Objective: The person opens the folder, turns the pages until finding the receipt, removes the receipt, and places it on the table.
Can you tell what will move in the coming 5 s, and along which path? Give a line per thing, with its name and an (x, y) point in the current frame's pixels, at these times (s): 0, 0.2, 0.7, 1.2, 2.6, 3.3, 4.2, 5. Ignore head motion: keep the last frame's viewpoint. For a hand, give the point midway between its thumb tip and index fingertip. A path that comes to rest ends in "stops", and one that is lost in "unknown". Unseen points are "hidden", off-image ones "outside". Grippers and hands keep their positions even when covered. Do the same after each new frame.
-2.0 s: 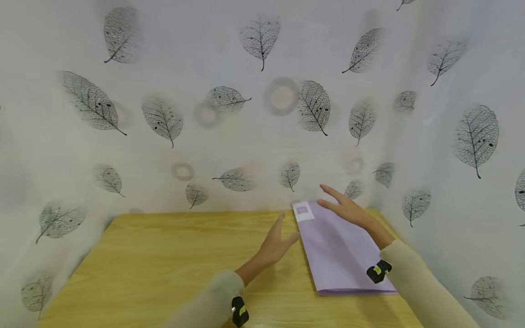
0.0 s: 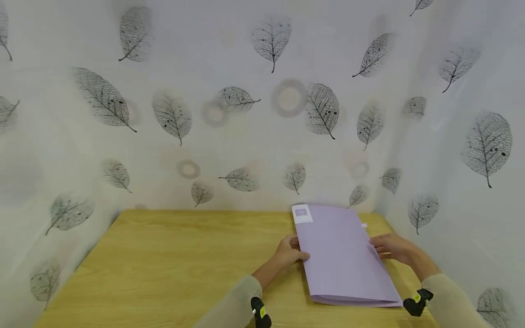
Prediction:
purple folder: (341, 253) (334, 252) (306, 251) (281, 251) (262, 252) stops
left hand: (306, 247) (296, 246) (268, 244) (243, 245) (224, 245) (248, 260) (270, 286) (276, 277)
right hand: (371, 241) (365, 240) (340, 238) (314, 238) (297, 245) (297, 248) (298, 251) (292, 257)

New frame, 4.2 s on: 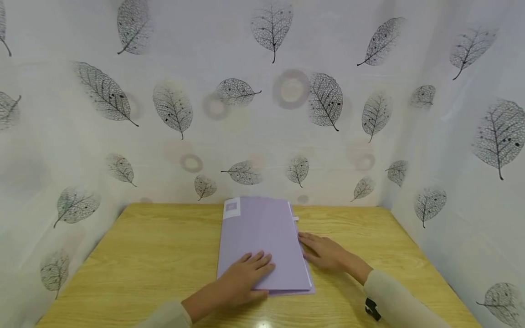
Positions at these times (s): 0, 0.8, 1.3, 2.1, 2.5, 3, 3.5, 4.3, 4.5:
purple folder: (262, 243) (262, 243) (257, 243) (251, 250) (239, 247) (222, 248) (217, 250) stops
left hand: (272, 279) (278, 270) (274, 249) (226, 222) (183, 218) (140, 242) (144, 261) (173, 243) (183, 235)

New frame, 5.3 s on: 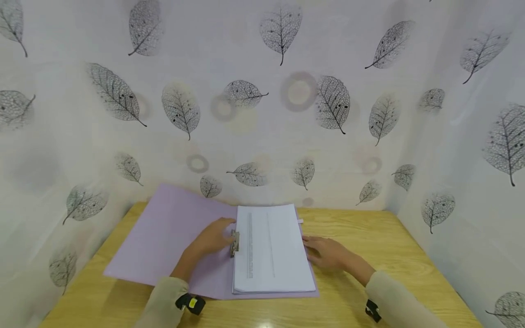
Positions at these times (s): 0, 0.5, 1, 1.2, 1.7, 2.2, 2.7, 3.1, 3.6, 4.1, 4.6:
left hand: (233, 231) (240, 249) (241, 255) (242, 256) (242, 261) (242, 271) (242, 272) unknown
right hand: (305, 249) (303, 247) (301, 239) (299, 234) (295, 223) (294, 212) (293, 214) (293, 213) (288, 222) (281, 228) (269, 231)

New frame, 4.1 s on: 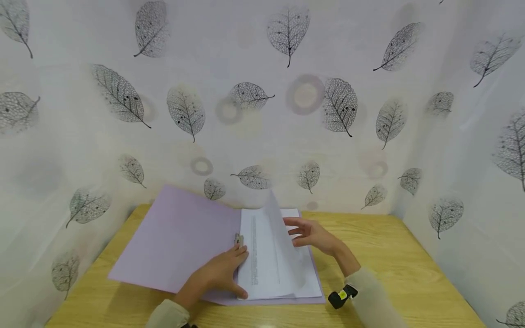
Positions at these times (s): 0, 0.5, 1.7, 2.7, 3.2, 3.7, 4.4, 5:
white sheet with printed table: (272, 248) (268, 246) (260, 242) (237, 242) (220, 245) (215, 248) (214, 250) (213, 251)
left hand: (247, 275) (247, 276) (259, 242) (247, 250) (242, 256) (234, 258) (225, 262) (220, 265)
right hand: (287, 232) (274, 234) (265, 238) (253, 243) (259, 239) (284, 227) (300, 224) (301, 225)

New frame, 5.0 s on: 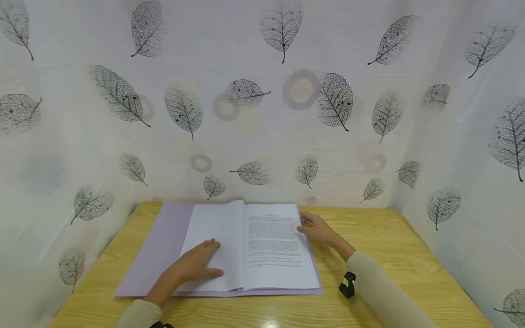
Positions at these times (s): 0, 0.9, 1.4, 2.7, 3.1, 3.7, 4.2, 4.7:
white sheet with printed text: (276, 246) (276, 244) (276, 243) (273, 241) (264, 240) (260, 238) (254, 237) (244, 240)
right hand: (299, 220) (299, 215) (301, 213) (287, 227) (280, 229) (267, 233) (262, 238) (257, 241)

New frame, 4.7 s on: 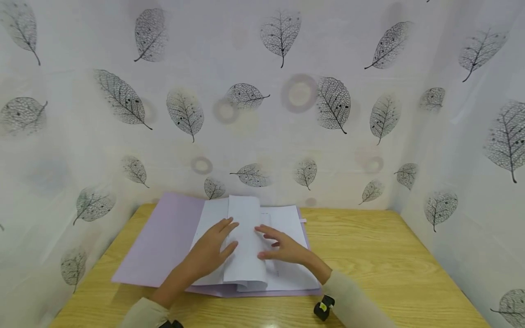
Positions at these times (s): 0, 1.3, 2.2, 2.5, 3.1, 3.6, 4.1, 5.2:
white sheet with printed text: (244, 241) (214, 246) stops
left hand: (237, 234) (233, 257) (232, 258) unknown
right hand: (256, 241) (262, 234) (296, 219) (297, 219) (294, 223) (294, 224) (295, 223) (290, 213)

